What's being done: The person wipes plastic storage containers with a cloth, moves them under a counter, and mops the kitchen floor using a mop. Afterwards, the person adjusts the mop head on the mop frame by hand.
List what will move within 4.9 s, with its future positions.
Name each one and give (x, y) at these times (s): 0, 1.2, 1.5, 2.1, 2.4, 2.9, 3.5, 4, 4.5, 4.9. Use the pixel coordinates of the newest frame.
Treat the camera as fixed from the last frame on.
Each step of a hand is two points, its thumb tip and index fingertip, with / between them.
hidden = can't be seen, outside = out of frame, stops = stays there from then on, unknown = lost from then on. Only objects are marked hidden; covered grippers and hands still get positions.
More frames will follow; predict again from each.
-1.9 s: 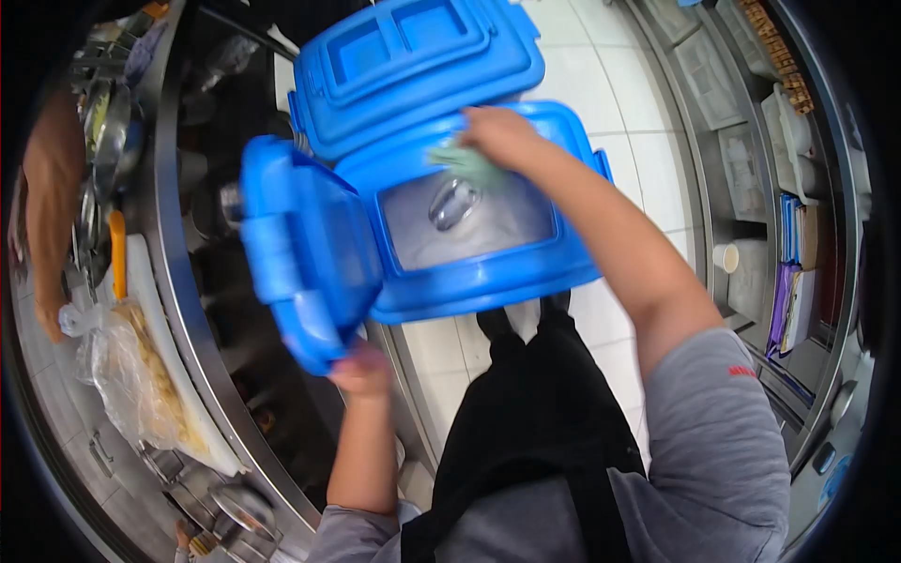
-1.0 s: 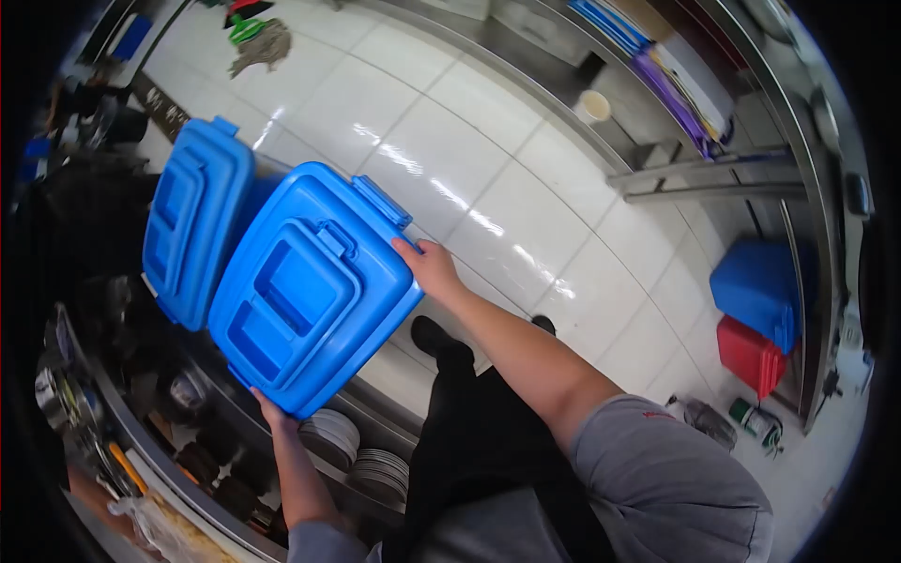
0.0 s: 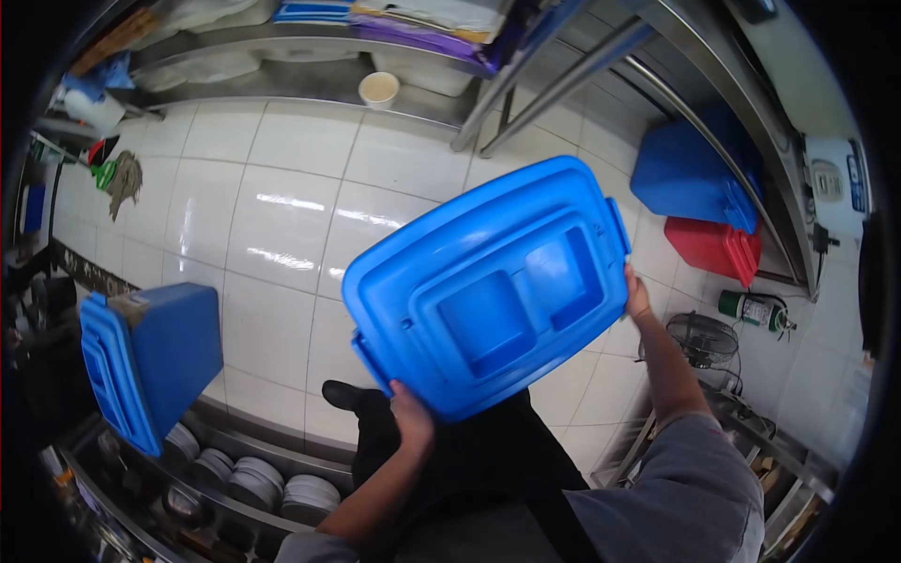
green cleaning cloth: hidden (725, 241) (738, 221) (746, 226) (735, 230) (739, 224) (724, 316) (797, 214) stops
blue plastic storage bin: (486, 289) (672, 182) (676, 175) (659, 163) (651, 157) (650, 149) (643, 148) stops
small blue bin lid: (507, 298) (717, 195) (724, 190) hidden hidden hidden hidden hidden hidden hidden
blue plastic storage bin: (693, 172) (693, 172) (693, 172) (735, 212) (729, 219) (713, 198) (705, 196) stops
black wire floor fan: (697, 342) (697, 342) (697, 342) (697, 342) (697, 342) (697, 342) (697, 342) (697, 342) (698, 337) (714, 317)
left hand: (392, 380)/(411, 375) (682, 248)/(701, 234) (701, 218)/(714, 207) (703, 179)/(711, 165) (694, 168)/(706, 152) (691, 178)/(713, 160) (716, 321)/(711, 308) (790, 212)/(806, 213) stops
right hand: (628, 261)/(611, 274) (701, 236)/(722, 225) (720, 212)/(738, 212) (743, 219)/(743, 228) (742, 213)/(731, 229) (745, 213)/(739, 234) (741, 331)/(725, 313) (721, 360)/(711, 363) (718, 362)/(714, 359) (722, 329)/(720, 327)

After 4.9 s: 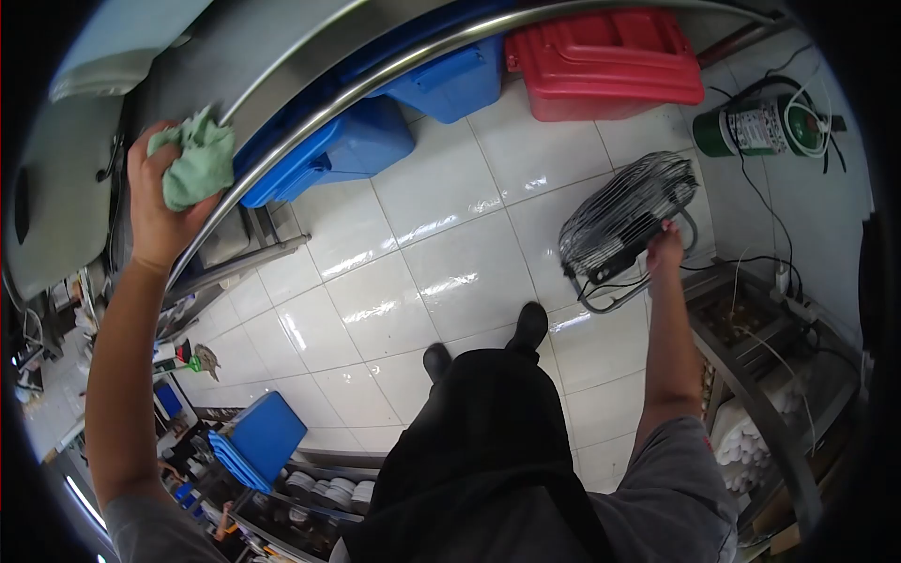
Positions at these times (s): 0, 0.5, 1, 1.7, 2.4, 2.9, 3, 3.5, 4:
green cleaning cloth: (197, 159) (198, 156) (209, 216) (283, 498) (223, 428) (214, 411) (211, 404) (232, 405) (285, 395)
blue plastic storage bin: (259, 441) (259, 441) (259, 441) (259, 441) (259, 441) (243, 447) (240, 438) (214, 401) (266, 332)
black wire floor fan: (628, 218) (614, 242) (579, 271) (476, 316) stops
left hand: (206, 179)/(177, 141) (207, 175)/(178, 140) (218, 235)/(193, 206) (298, 519)/(279, 506) (300, 546)/(296, 543) (302, 545)/(299, 543) (302, 546)/(299, 544) (296, 545)/(293, 545) (298, 540)/(291, 540)
right hand: (674, 222)/(663, 221) (676, 244)/(667, 251) (590, 282)/(595, 270) (281, 493)/(289, 495) (217, 426)/(222, 425) (209, 422)/(214, 410) (205, 414)/(211, 403) (215, 402)/(226, 399) (263, 380)/(276, 375)

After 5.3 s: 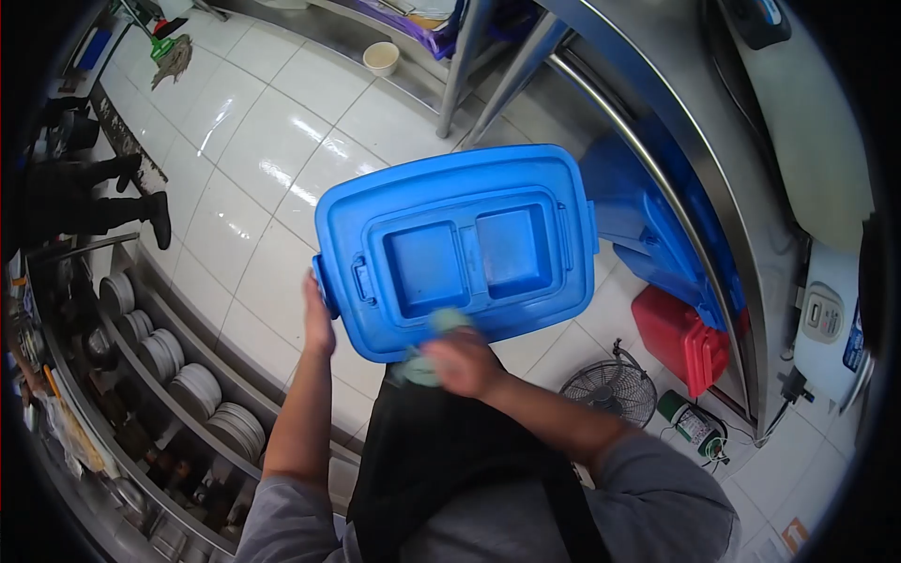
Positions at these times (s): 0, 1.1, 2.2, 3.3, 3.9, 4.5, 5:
green cleaning cloth: (431, 352) hidden (655, 291) (463, 63) outside stops
blue plastic storage bin: (455, 251) (554, 179) (555, 156) stops
left hand: (313, 277)/(325, 270) (535, 231)/(519, 246) (231, 414)/(218, 379) (220, 396)/(207, 361) (199, 405)/(190, 385) (246, 442)/(241, 429) (95, 233)/(97, 225)
right hand: (434, 360)/(429, 349) (596, 187)/(599, 178) (659, 398)/(683, 390) outside/(480, 0) (508, 156)/(504, 155) (441, 118)/(441, 120) (433, 145)/(439, 145)

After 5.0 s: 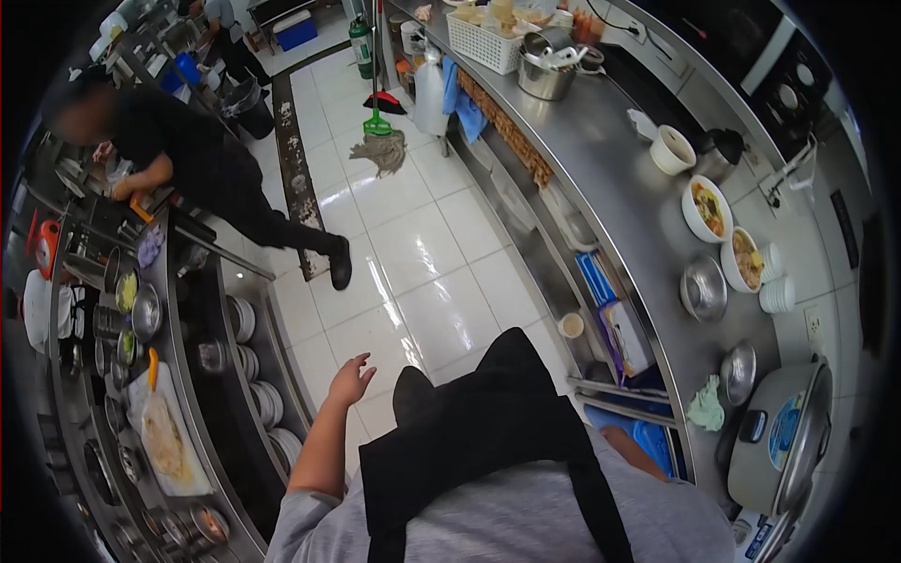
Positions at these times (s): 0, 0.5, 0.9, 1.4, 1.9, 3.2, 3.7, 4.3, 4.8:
string mop with green clamp and metal handle: (379, 145) (379, 145) (379, 145) (379, 145) (376, 142) (328, 82) (261, 68) (445, 289) (492, 381)
left hand: (375, 371)/(367, 356) (367, 259)/(366, 252) (346, 215)/(343, 219) (285, 159)/(280, 166) (320, 150)/(316, 162) (323, 72)/(304, 74) (317, 80)/(316, 94) (398, 227)/(399, 233) (358, 258)/(375, 266)
right hand: (597, 436)/(598, 433) (510, 245)/(511, 242) (428, 149)/(429, 153) (401, 102)/(401, 108) (371, 11)/(379, 19) outside unknown

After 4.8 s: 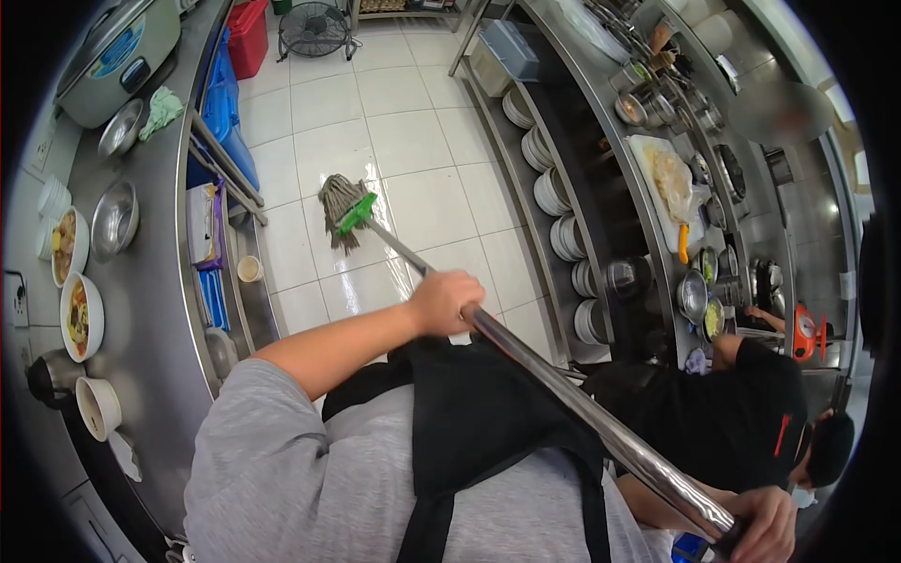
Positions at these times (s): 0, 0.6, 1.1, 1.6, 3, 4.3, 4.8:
string mop with green clamp and metal handle: (346, 211) (352, 136) (401, 69) (524, 173) (494, 120) (555, 314) (549, 264)
left hand: (488, 317)/(468, 305) (435, 145)/(432, 143) (471, 109)/(470, 99) (570, 231)/(565, 224) (506, 125)/(509, 125) (584, 389)/(592, 385) (560, 258)/(566, 249)

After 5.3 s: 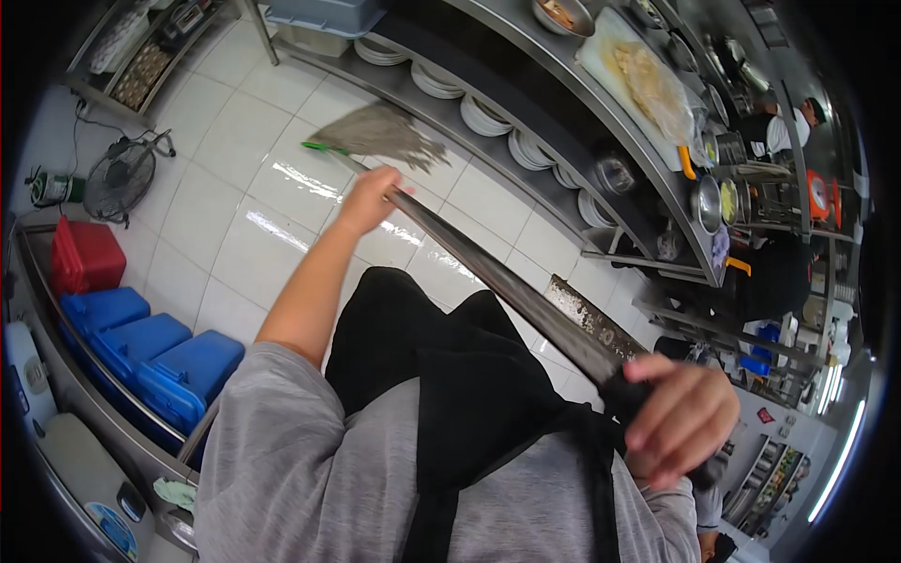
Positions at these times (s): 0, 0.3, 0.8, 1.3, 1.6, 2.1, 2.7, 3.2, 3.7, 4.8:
string mop with green clamp and metal handle: (363, 138) (294, 151) (476, 293) (578, 334) (595, 342) (368, 235) (191, 175) (401, 352) (550, 384) (357, 193)
left hand: (409, 192)/(392, 186) (339, 212)/(337, 203) (517, 303)/(523, 288) (610, 395)/(620, 389) (619, 401)/(620, 390) (444, 271)/(447, 261) (283, 214)/(278, 199) (492, 356)/(495, 344) (604, 431)/(608, 420) (431, 229)/(433, 206)
right hand: (661, 486)/(661, 473) (560, 319)/(568, 306) (704, 414)/(710, 408) (718, 523)/(722, 519) outside outside (452, 322)/(479, 289) (725, 529)/(734, 516) outside (594, 442)/(604, 439)

